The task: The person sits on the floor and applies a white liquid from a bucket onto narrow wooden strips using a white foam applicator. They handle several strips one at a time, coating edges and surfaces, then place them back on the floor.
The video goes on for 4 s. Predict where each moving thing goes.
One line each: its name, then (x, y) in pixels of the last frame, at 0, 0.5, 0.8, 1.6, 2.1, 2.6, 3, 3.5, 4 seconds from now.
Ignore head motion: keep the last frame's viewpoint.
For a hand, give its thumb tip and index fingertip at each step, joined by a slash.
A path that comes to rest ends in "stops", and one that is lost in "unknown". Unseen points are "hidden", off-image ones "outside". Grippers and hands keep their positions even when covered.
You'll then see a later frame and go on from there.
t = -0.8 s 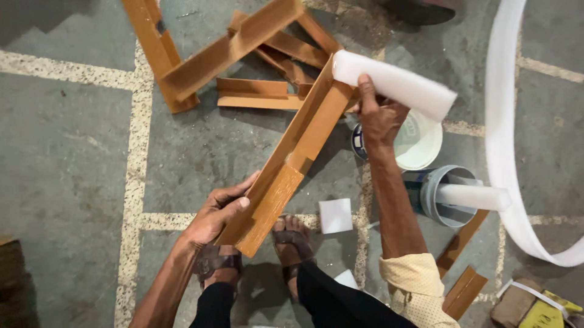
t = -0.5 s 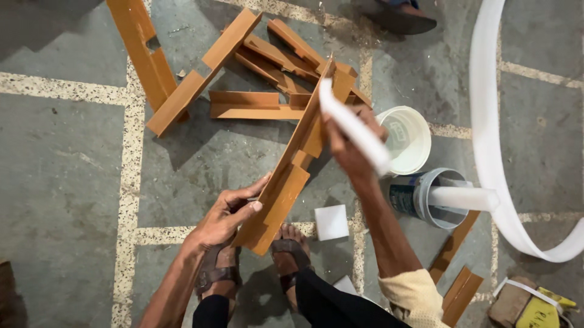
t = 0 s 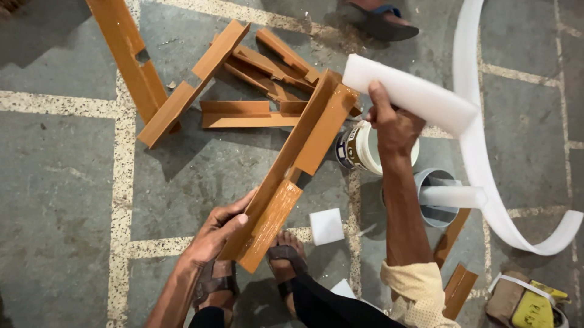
white foam applicator: (411, 94) (404, 105) (397, 117) (410, 129) (368, 101) (354, 135) (340, 177) (355, 137) (336, 171)
left hand: (246, 216)/(255, 191) (247, 223)/(258, 198) (247, 224)/(258, 197) (247, 219)/(256, 194) (257, 225)/(265, 197) (250, 212)/(258, 186) (251, 211)/(260, 187) (252, 215)/(262, 190) (249, 206)/(258, 182)
right hand: (376, 87)/(378, 88) (370, 99)/(375, 99) (364, 115)/(377, 112) (370, 127)/(375, 126) (334, 117)/(341, 110) (330, 125)/(340, 125) (313, 169)/(320, 164) (324, 135)/(335, 131) (310, 178)/(313, 170)

